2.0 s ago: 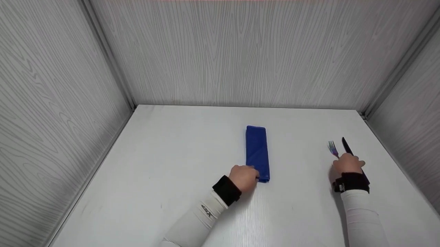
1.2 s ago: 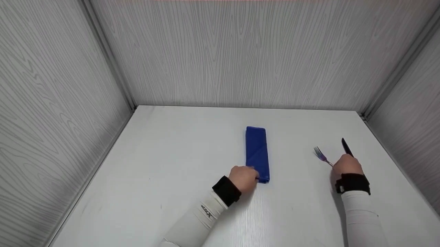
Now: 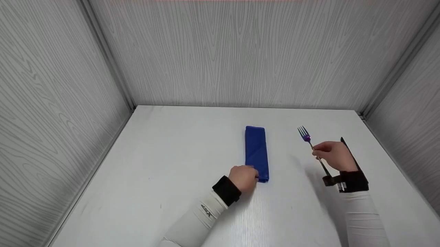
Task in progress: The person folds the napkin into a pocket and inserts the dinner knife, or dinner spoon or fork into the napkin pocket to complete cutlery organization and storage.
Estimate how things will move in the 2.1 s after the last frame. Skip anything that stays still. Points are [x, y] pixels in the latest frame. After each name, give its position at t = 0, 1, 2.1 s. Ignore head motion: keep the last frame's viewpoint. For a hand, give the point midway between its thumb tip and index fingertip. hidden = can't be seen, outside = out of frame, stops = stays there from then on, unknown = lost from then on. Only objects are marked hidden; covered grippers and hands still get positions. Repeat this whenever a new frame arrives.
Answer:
iridescent metal fork: [316, 152] [274, 164] hidden
left hand: [254, 176] [271, 172] unknown
right hand: [310, 148] [270, 157] unknown

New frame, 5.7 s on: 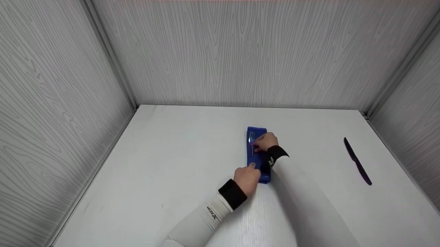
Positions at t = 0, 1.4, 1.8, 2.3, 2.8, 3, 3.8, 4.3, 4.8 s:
dark purple dinner knife: [357, 161] [357, 161] [357, 161] [356, 159] [341, 161] [340, 160] [337, 148] [325, 136] [292, 139]
left hand: [251, 174] [251, 176] [252, 176] [252, 175] [252, 175] [252, 175] [252, 175] [255, 175] [262, 163]
right hand: [251, 140] [330, 134] [351, 141] [347, 151] [336, 157] [334, 157] [332, 145] [320, 132] [288, 134]

